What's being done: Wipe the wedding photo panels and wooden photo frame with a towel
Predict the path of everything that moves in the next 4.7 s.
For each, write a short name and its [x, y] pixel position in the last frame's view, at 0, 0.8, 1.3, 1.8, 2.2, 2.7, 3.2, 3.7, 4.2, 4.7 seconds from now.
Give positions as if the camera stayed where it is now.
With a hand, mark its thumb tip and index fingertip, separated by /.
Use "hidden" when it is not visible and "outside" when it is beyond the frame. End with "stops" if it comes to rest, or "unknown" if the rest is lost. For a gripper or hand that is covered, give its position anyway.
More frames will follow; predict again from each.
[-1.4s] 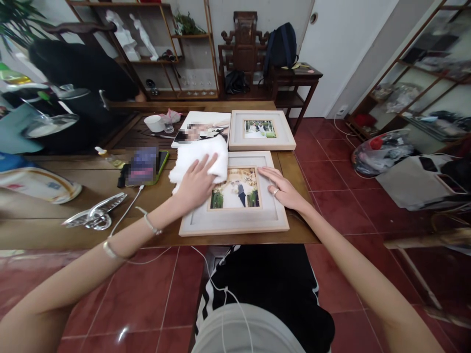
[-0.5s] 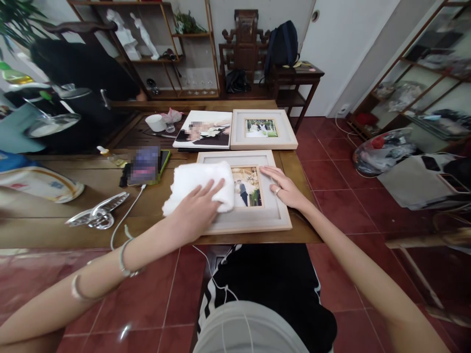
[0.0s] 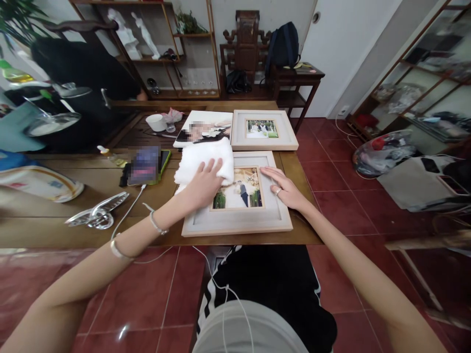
white towel: [205, 163] [210, 162] [205, 197] [212, 179] [222, 165] [223, 212] [222, 159] [223, 216] [223, 162] [240, 182]
left hand: [215, 184]/[220, 182] [225, 176]/[228, 173] [213, 223]/[226, 219] [228, 195]/[233, 192] [235, 187]/[239, 185] [226, 241]/[242, 237] [240, 180]/[242, 177] [234, 245]/[244, 238] [238, 182]/[245, 178] [248, 206]/[257, 202]

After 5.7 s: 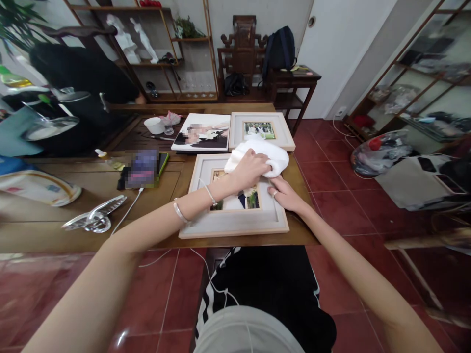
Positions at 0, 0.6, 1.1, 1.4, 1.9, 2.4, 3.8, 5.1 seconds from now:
white towel: [258, 157] [225, 158] [207, 160] [204, 155] [194, 195] [195, 194] [205, 161] [205, 179]
left hand: [257, 169]/[263, 172] [225, 174]/[233, 178] [211, 180]/[219, 181] [210, 175]/[217, 170] [193, 215]/[204, 215] [193, 219]/[209, 215] [215, 179]/[220, 176] [218, 197]/[222, 196]

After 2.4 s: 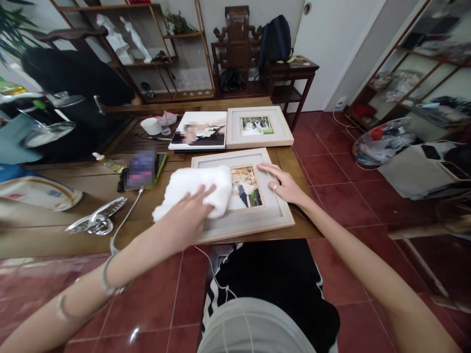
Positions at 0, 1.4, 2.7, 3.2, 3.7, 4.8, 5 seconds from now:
white towel: [194, 192] [202, 159] [203, 177] [204, 192] [210, 162] [223, 174] [225, 208]
left hand: [193, 218]/[209, 213] [214, 176]/[218, 174] [217, 194]/[221, 193] [221, 207]/[226, 203] [227, 180]/[227, 178] [235, 196]/[241, 192] [239, 236]/[248, 228]

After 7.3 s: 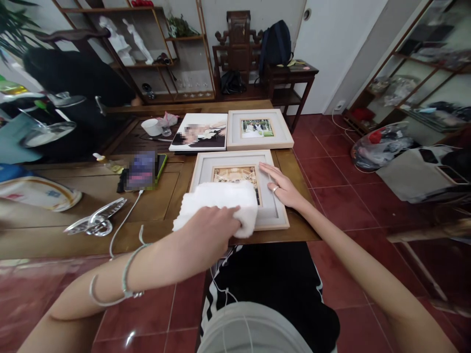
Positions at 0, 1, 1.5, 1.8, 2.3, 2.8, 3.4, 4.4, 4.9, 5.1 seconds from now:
white towel: [218, 207] [227, 155] [204, 157] [196, 150] [204, 156] [191, 211] [201, 158] [209, 160] [211, 210] [215, 192]
left hand: [221, 230]/[228, 234] [226, 171]/[232, 176] [202, 172]/[211, 178] [197, 167]/[209, 171] [204, 173]/[215, 175] [190, 240]/[207, 239] [214, 175]/[216, 172] [224, 177]/[226, 179] [217, 237]/[228, 240] [224, 212]/[234, 213]

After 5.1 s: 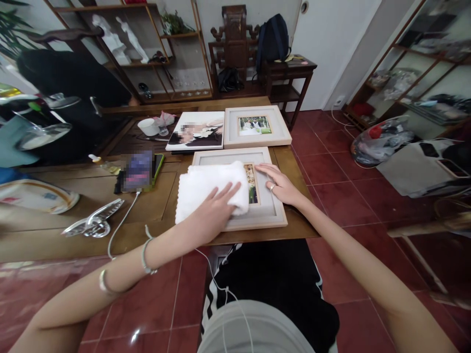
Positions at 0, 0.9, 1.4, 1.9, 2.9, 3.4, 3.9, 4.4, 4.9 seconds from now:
white towel: [213, 191] [220, 209] [216, 159] [225, 205] [224, 176] [227, 170] [233, 175] [216, 204] [252, 149]
left hand: [222, 211]/[232, 211] [228, 239]/[244, 232] [230, 177]/[238, 173] [236, 237]/[250, 230] [235, 199]/[243, 197] [240, 187]/[249, 183] [239, 198]/[251, 197] [226, 191]/[227, 199] [253, 163]/[260, 167]

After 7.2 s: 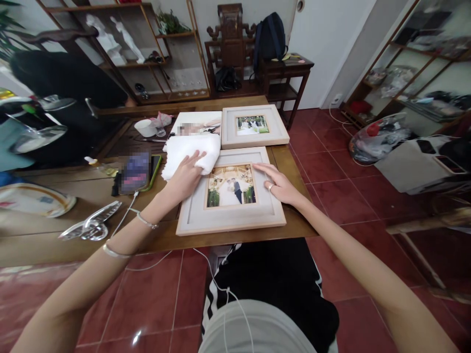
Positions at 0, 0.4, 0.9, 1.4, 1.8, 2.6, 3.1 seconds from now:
white towel: [191, 155] [180, 207] [188, 161] [186, 189] [187, 202] [191, 179] [197, 183]
left hand: [199, 171]/[207, 170] [179, 235]/[197, 236] [199, 176]/[205, 179] [196, 209]/[205, 209] [195, 225]/[207, 224] [202, 197]/[212, 198] [210, 198]/[217, 198]

